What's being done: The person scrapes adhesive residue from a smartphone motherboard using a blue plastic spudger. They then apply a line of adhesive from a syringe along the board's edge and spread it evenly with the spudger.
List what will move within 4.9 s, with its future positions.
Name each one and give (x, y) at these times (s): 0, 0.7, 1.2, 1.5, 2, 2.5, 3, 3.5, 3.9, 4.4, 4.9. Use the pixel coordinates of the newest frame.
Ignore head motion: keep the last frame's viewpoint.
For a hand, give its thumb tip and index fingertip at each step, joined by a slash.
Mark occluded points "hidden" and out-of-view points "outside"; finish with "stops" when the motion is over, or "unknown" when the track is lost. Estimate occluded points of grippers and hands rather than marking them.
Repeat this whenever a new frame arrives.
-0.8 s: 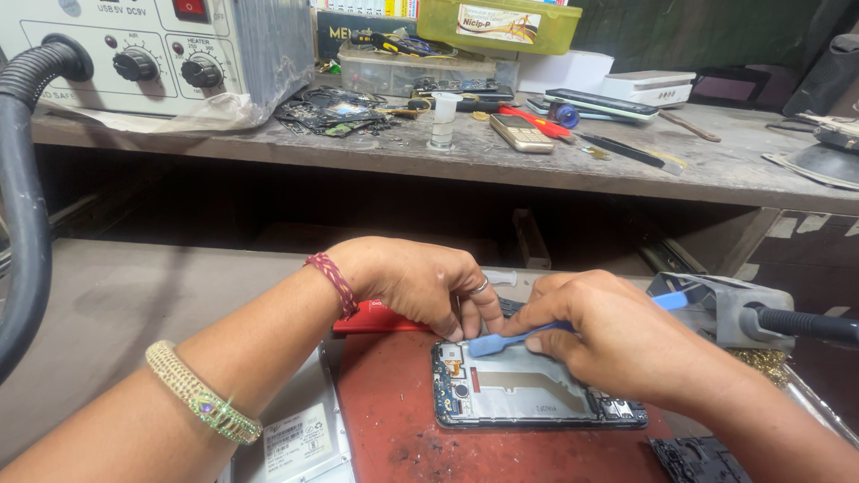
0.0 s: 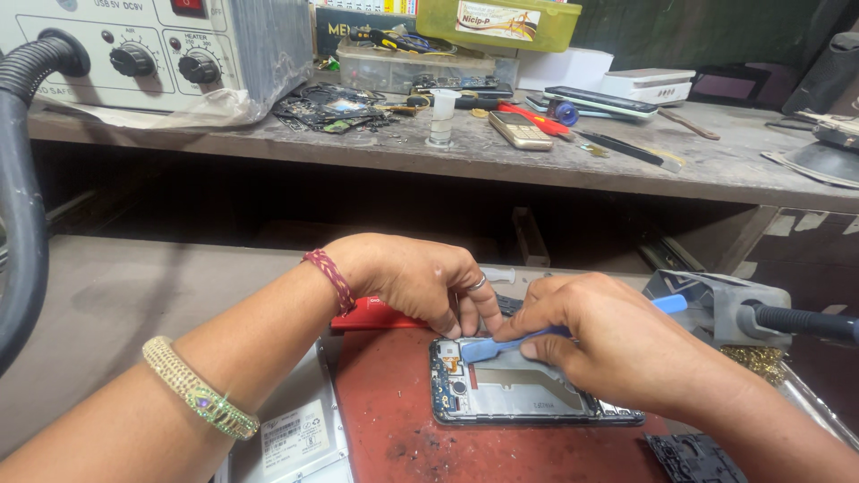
blue plastic spudger: (565, 330) (646, 325) (657, 341) (661, 354) (664, 363) (654, 385) (634, 383) (656, 374) (648, 358) (650, 352) (664, 366)
left hand: (445, 338)/(494, 337) (453, 342)/(492, 344) (509, 343)/(518, 336) (510, 345)/(513, 333) (516, 349)/(520, 331) (510, 347)/(516, 333) (506, 358)/(514, 332) stops
right hand: (518, 359)/(496, 343) (589, 349)/(564, 332) (610, 360)/(581, 341) (600, 372)/(571, 347) (609, 386)/(585, 367) (613, 398)/(599, 385) (600, 411)/(579, 394) (622, 399)/(590, 379) (606, 389)/(588, 375) (606, 384)/(582, 359) (618, 388)/(600, 363)

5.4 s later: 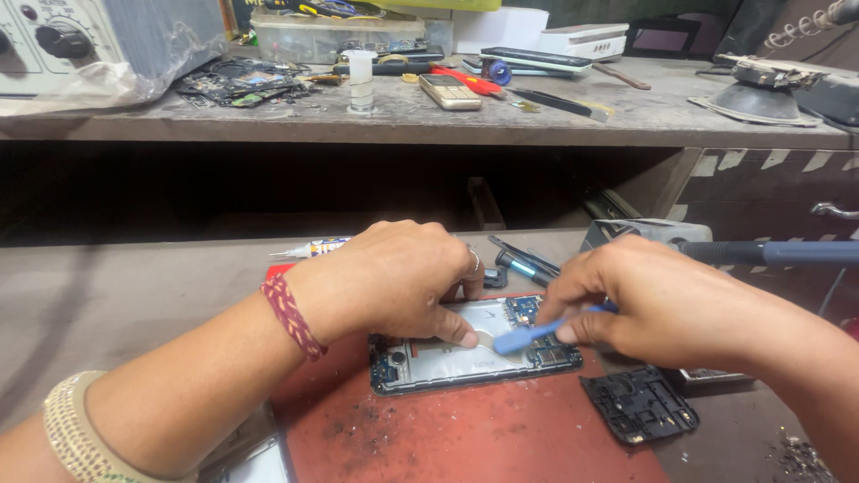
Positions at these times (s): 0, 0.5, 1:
blue plastic spudger: (604, 310) (604, 299) (605, 285)
left hand: (466, 349)/(472, 295) (473, 350)/(472, 300) (462, 305)/(475, 301)
right hand: (560, 337)/(544, 326) (550, 326)/(530, 307) (551, 303)/(533, 287)

